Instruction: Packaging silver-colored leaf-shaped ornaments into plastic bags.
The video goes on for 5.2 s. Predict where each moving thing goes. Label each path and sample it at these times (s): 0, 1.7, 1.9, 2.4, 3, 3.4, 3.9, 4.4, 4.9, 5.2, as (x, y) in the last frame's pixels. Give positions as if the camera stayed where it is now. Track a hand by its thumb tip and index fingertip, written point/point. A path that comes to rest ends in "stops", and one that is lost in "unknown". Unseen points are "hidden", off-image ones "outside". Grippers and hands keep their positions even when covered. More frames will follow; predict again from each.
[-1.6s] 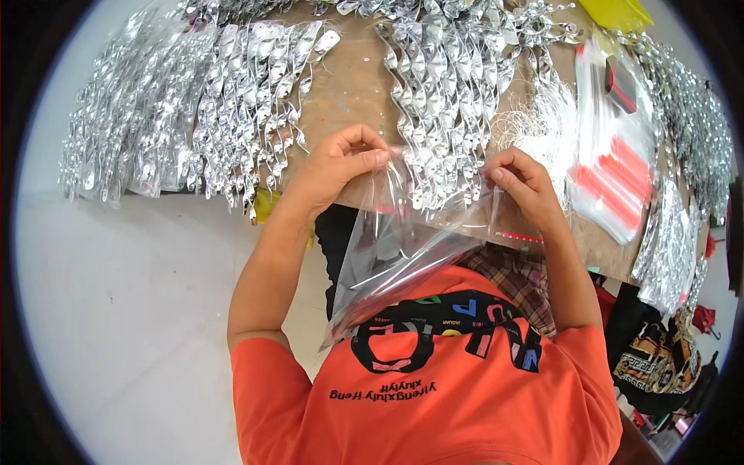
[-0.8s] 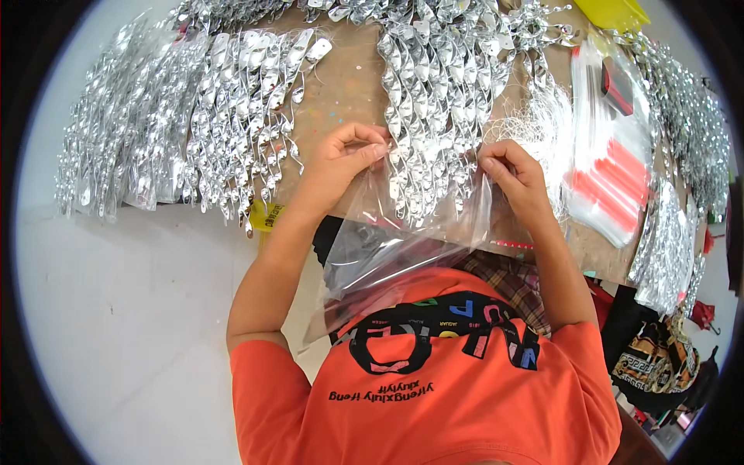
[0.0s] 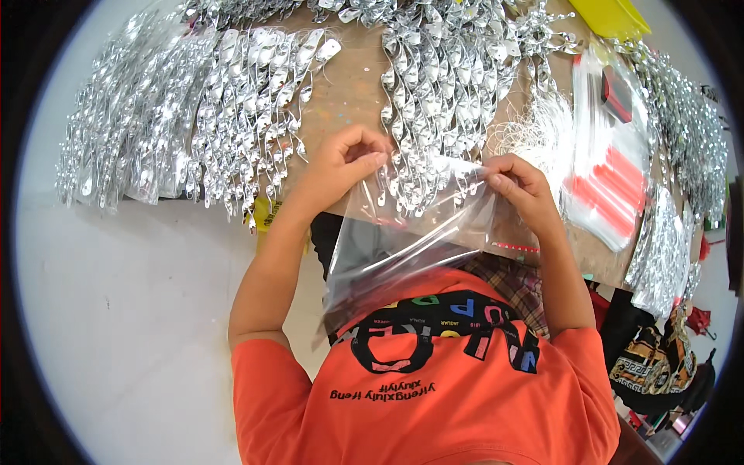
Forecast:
clear plastic bag: (401, 238) (392, 254) (388, 252) (395, 222) (420, 172) (419, 184) (397, 230) (390, 239) stops
bunch of silver spiral ornaments: (442, 110) (442, 110) (442, 110) (442, 110) (442, 110) (474, 98) (445, 174) (433, 197) (421, 184) (428, 203)
left hand: (382, 157)/(384, 152) (361, 184)/(358, 181) (366, 172)/(364, 171) (372, 128)/(371, 127) (400, 64)/(391, 47) (432, 74)/(408, 57) (394, 136)/(372, 109) (382, 157)/(371, 128) (352, 137)/(346, 128) (343, 138)/(346, 136)
right hand: (495, 177)/(490, 175) (485, 203)/(484, 200) (490, 199)/(489, 199) (488, 149)/(484, 149) (497, 92)/(503, 80) (481, 97)/(493, 78) (449, 159)/(468, 127) (469, 70)/(457, 56) (492, 150)/(493, 147) (467, 168)/(472, 169)

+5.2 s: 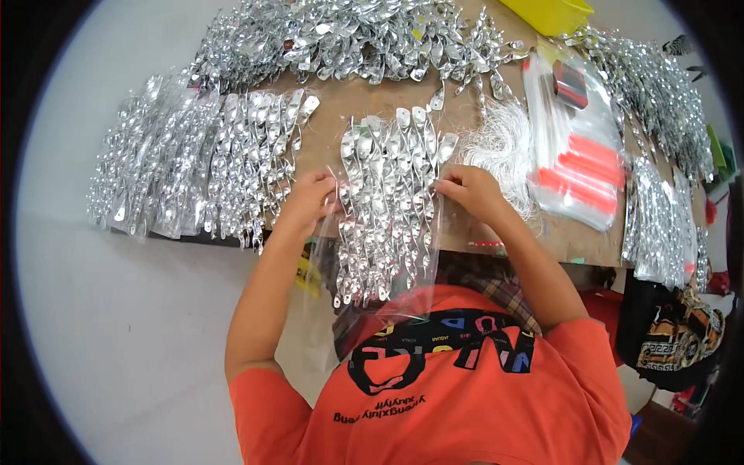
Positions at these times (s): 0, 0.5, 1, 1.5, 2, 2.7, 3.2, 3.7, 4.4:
clear plastic bag: (378, 262) (384, 208) (355, 63) (375, 77) (382, 70) (371, 73) (418, 66) (458, 73) (420, 78)
bunch of silver spiral ornaments: (389, 207) (390, 151) (310, 60) (355, 87) (360, 86) (353, 91) (415, 89) (500, 117) (430, 108)
left hand: (332, 178)/(335, 177) (306, 155)/(304, 143) (179, 72)/(149, 34) (219, 50)/(191, 19) (213, 37)/outside (239, 28)/outside (261, 1)/outside outside outside
right hand: (437, 185)/(445, 187) (473, 158)/(475, 159) (567, 15)/(564, 14) (533, 18)/(522, 20) (526, 15)/outside outside outside outside (531, 3)/outside

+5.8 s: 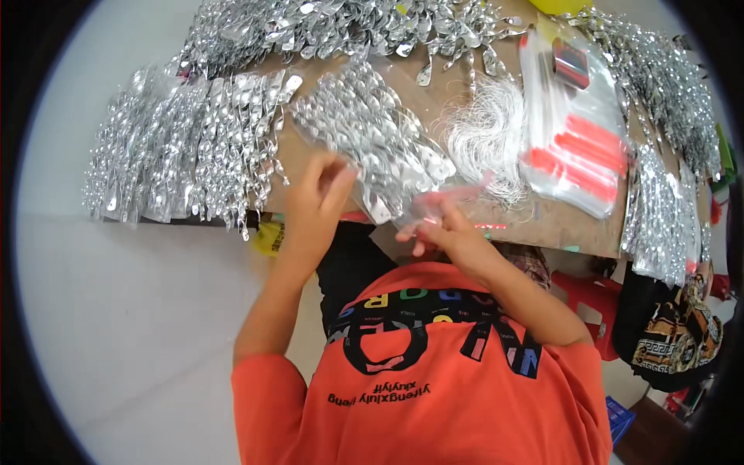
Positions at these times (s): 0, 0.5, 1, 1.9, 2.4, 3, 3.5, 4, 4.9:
clear plastic bag: (378, 145) (355, 154) (357, 154) (352, 152) (358, 159) (340, 154) (346, 147) (346, 151) (357, 162)
bunch of silver spiral ornaments: (372, 137) (351, 146) (354, 145) (349, 145) (354, 152) (337, 148) (343, 139) (342, 141) (353, 151)
thin red adhesive backing strip: (439, 200) (399, 218) (395, 220) (403, 220) (420, 236) hidden hidden hidden (410, 236)
left hand: (360, 174)/(351, 162) (359, 237)/(374, 244) (350, 244)/(361, 255) (370, 244)/(372, 231) (380, 267)/(382, 257) (358, 247)/(362, 240) (356, 244)/(357, 238) (325, 242)/(317, 226) (358, 249)/(368, 262)
right hand: (419, 227)/(412, 208) (435, 258)/(425, 247) (448, 232)/(437, 214) (422, 246)/(403, 229) (439, 247)/(431, 239) (394, 216)/(386, 177) (358, 223)/(338, 184) (370, 215)/(349, 178) (376, 266)/(374, 257)

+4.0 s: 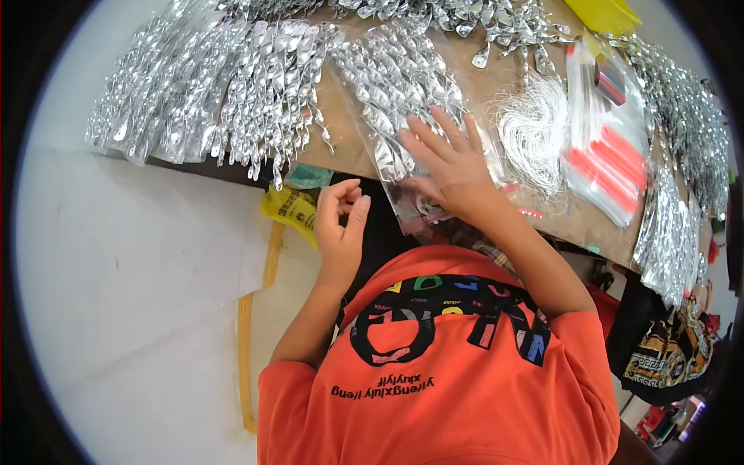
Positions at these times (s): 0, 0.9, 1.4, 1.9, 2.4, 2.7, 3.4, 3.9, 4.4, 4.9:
clear plastic bag: (405, 110) (412, 123) (414, 122) (413, 124) (410, 116) (411, 114) (405, 117) (401, 112) (401, 107) (402, 104)
bunch of silver spiral ornaments: (402, 99) (410, 112) (412, 111) (409, 110) (407, 104) (409, 106) (404, 110) (401, 109) (401, 104) (402, 100)
thin red adhesive backing strip: hidden (469, 204) (470, 206) (635, 202) (617, 188) (589, 187) stops
left hand: (367, 200)/(360, 182) (397, 214)/(404, 229) (398, 217)/(399, 231) (372, 218)/(378, 236) (398, 198)/(433, 185) (393, 206)/(412, 190) (383, 209)/(398, 192) (376, 183)/(379, 181) (361, 172)/(351, 166) (354, 176)/(349, 157)
right hand: (416, 180)/(405, 137) (415, 234)/(416, 223) (416, 235)/(422, 229) (676, 228)/(675, 226) (632, 217)/(641, 200) (521, 214)/(529, 163) (476, 207)/(461, 184) (474, 160)/(468, 157) (469, 154)/(465, 129) (469, 154)/(464, 126)

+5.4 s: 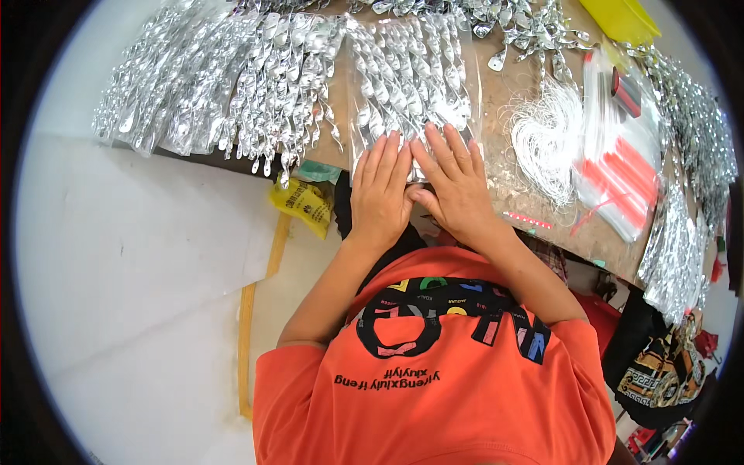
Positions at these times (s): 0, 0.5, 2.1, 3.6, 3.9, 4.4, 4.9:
clear plastic bag: (413, 95) (409, 96) (464, 142) (159, 54) (147, 54) (461, 139) (508, 93)
bunch of silver spiral ornaments: (413, 91) (409, 91) (464, 142) (159, 54) (147, 54) (461, 139) (508, 93)
left hand: (415, 182)/(411, 144) (409, 189)/(387, 144) (433, 167)/(461, 161) (130, 37)/(151, 22) (120, 43)/(138, 33) (405, 99)/(418, 117) (472, 193)/(464, 137)
right hand: (419, 189)/(415, 145) (433, 200)/(441, 145) (564, 204)/(569, 155) (561, 182)/(555, 168) (557, 181)/(551, 169) (556, 161)/(530, 126) (557, 144)/(554, 120)

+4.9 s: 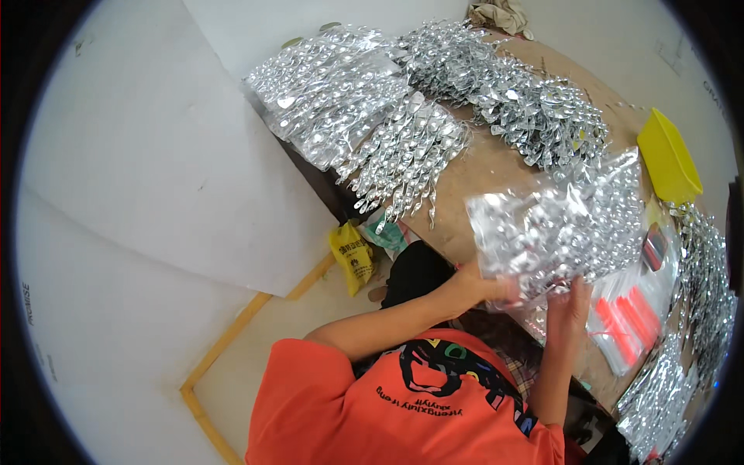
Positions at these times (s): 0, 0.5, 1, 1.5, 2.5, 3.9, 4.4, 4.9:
clear plastic bag: (558, 232) (330, 35) (314, 65) (329, 59) stops
bunch of silver spiral ornaments: (558, 232) (330, 35) (314, 65) (329, 59) stops
bunch of silver spiral ornaments: (407, 153) (407, 153) (407, 153) (407, 153) (427, 166) (447, 164) (445, 169) (446, 178)
left hand: (511, 292)/(518, 254) (257, 45)/(270, 46) (245, 60)/(233, 63) (426, 158)/(427, 136) (447, 190)/(436, 162) (433, 209)/(450, 184) (430, 230)/(443, 208) (422, 240)/(426, 215)
right hand: (580, 278)/(584, 261) (553, 295)/(553, 280) (550, 303)/(548, 294) (540, 302)/(537, 295) (525, 308)/(520, 303) (472, 245)/(474, 228) (464, 223)/(464, 208) (502, 246)/(498, 228)

